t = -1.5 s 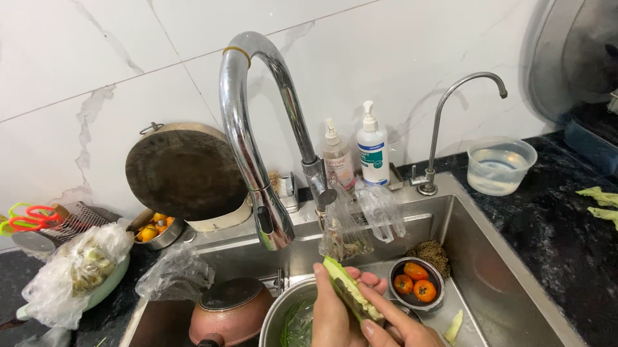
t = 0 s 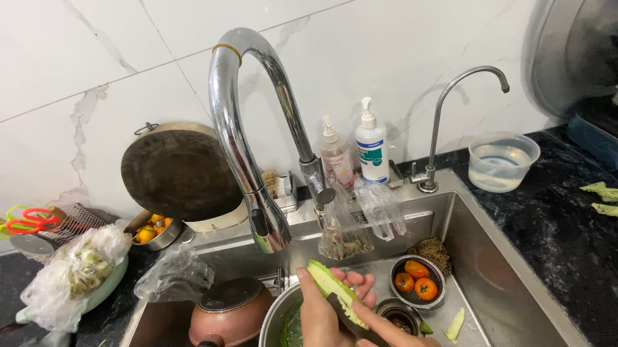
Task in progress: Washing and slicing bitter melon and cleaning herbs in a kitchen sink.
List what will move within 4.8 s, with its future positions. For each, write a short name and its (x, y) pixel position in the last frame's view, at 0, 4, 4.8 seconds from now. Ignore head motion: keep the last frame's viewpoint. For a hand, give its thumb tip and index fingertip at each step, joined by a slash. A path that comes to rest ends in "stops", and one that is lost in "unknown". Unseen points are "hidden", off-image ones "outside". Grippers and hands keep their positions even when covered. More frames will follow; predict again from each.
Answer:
bitter melon half: (335, 290) outside outside
kitchen knife: (353, 323) (366, 332) (359, 335)
left hand: (295, 274)/(338, 274) outside outside
right hand: outside/(360, 311) (375, 340)/(353, 313) (364, 336)/(357, 325)

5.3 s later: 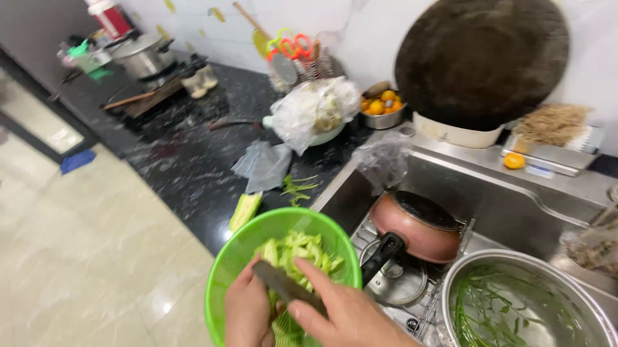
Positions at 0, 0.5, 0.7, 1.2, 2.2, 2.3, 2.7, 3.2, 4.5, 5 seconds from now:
bitter melon half: (271, 265) (273, 300) (261, 290) (267, 290) (259, 295) (257, 280) (251, 259) (270, 275) (243, 253) (266, 260)
kitchen knife: (287, 286) (265, 268) (271, 265) (259, 274) (265, 258) (263, 264) (262, 293) (262, 247) (250, 280) (250, 252)
left hand: (260, 268)/(268, 255) (266, 284)/(279, 271) (253, 279)/(262, 264) (256, 275)/(273, 273) (244, 277)/(261, 277) (246, 283)/(255, 268) (243, 268)/(245, 261) (257, 271)/(269, 264) (233, 258)/(240, 254) (255, 257)/(270, 254)
right hand: (304, 311)/(303, 262) (288, 285)/(279, 248) (288, 282)/(287, 250) (281, 297)/(272, 259) (281, 277)/(274, 251) (282, 277)/(284, 245) (277, 316)/(274, 264) (279, 269)/(271, 240) (269, 296)/(268, 249) (273, 270)/(266, 234)

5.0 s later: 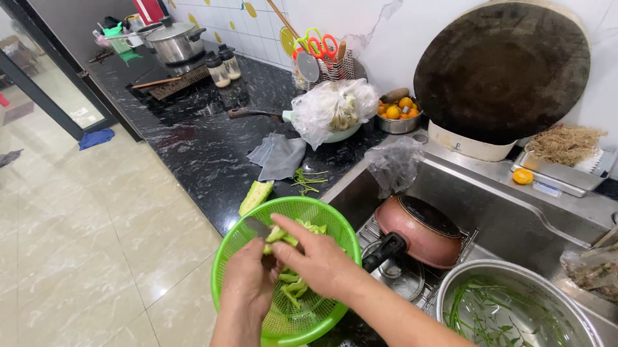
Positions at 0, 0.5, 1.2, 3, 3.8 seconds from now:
kitchen knife: (259, 228) (345, 206) (345, 234) (546, 339) (418, 177)
left hand: (261, 237)/(276, 235) (294, 292)/(258, 265) (317, 273)/(290, 211) unknown
right hand: (279, 247)/(275, 215) (341, 228)/(350, 207) (354, 269)/(358, 226) outside (506, 209)/(479, 204)

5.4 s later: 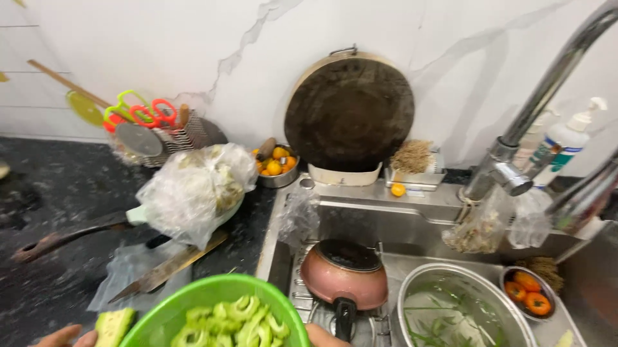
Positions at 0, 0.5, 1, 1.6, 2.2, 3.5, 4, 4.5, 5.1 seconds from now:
bunch of green onions: (444, 318) (444, 318) (444, 318) (444, 318) (450, 337) (454, 316) (499, 322) (553, 312) (515, 296)
left hand: (60, 330)/(49, 324) (218, 331)/(216, 303) outside outside outside outside outside/(469, 320) (509, 313)/(504, 283) (481, 308)/(478, 303)

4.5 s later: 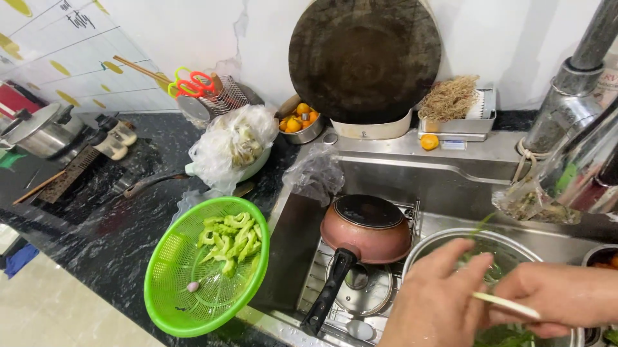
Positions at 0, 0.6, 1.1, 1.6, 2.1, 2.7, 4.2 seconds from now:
bunch of green onions: (497, 302) (467, 274) (396, 287) (389, 297) (412, 303) (512, 304) (272, 332)
left hand: (480, 294)/(486, 260) (458, 283)/(463, 278) (396, 249)/(413, 249) (393, 254)/(410, 247) (408, 272)/(423, 259) (469, 270)/(480, 270) (254, 305)/(270, 304)
right hand: (510, 322)/(507, 341) (509, 256)/(495, 281) outside/(460, 337) (517, 278)/(519, 294) (573, 263)/(554, 255) outside/(570, 329) (344, 224)/(339, 217)

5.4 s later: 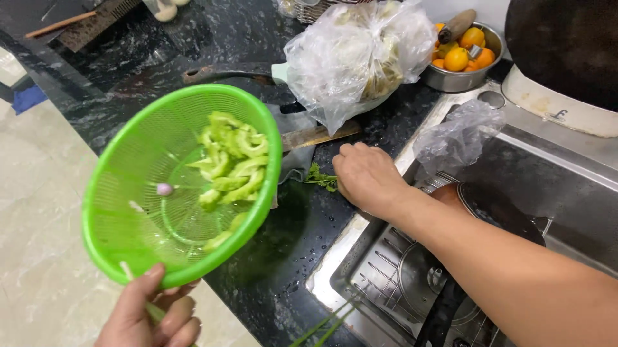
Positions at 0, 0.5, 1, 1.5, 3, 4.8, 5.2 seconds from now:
green plastic colander: (182, 185) (185, 183) (190, 202) (272, 198) (384, 241) hidden hidden
bunch of green onions: (159, 316) (176, 316) outside (292, 327) outside outside outside
leafy herb sprigs: (322, 177) (348, 150) (331, 163) (450, 160) (567, 232) hidden hidden
left hand: (154, 276)/(167, 267) (163, 266)/(188, 266) (173, 289)/(199, 292) (255, 262)/(279, 281) (545, 254)/(552, 262) outside (554, 318)/(550, 306)
right hand: (342, 173)/(346, 171) (362, 168)/(367, 165) (346, 182)/(357, 176) (454, 186)/(450, 194) outside outside outside

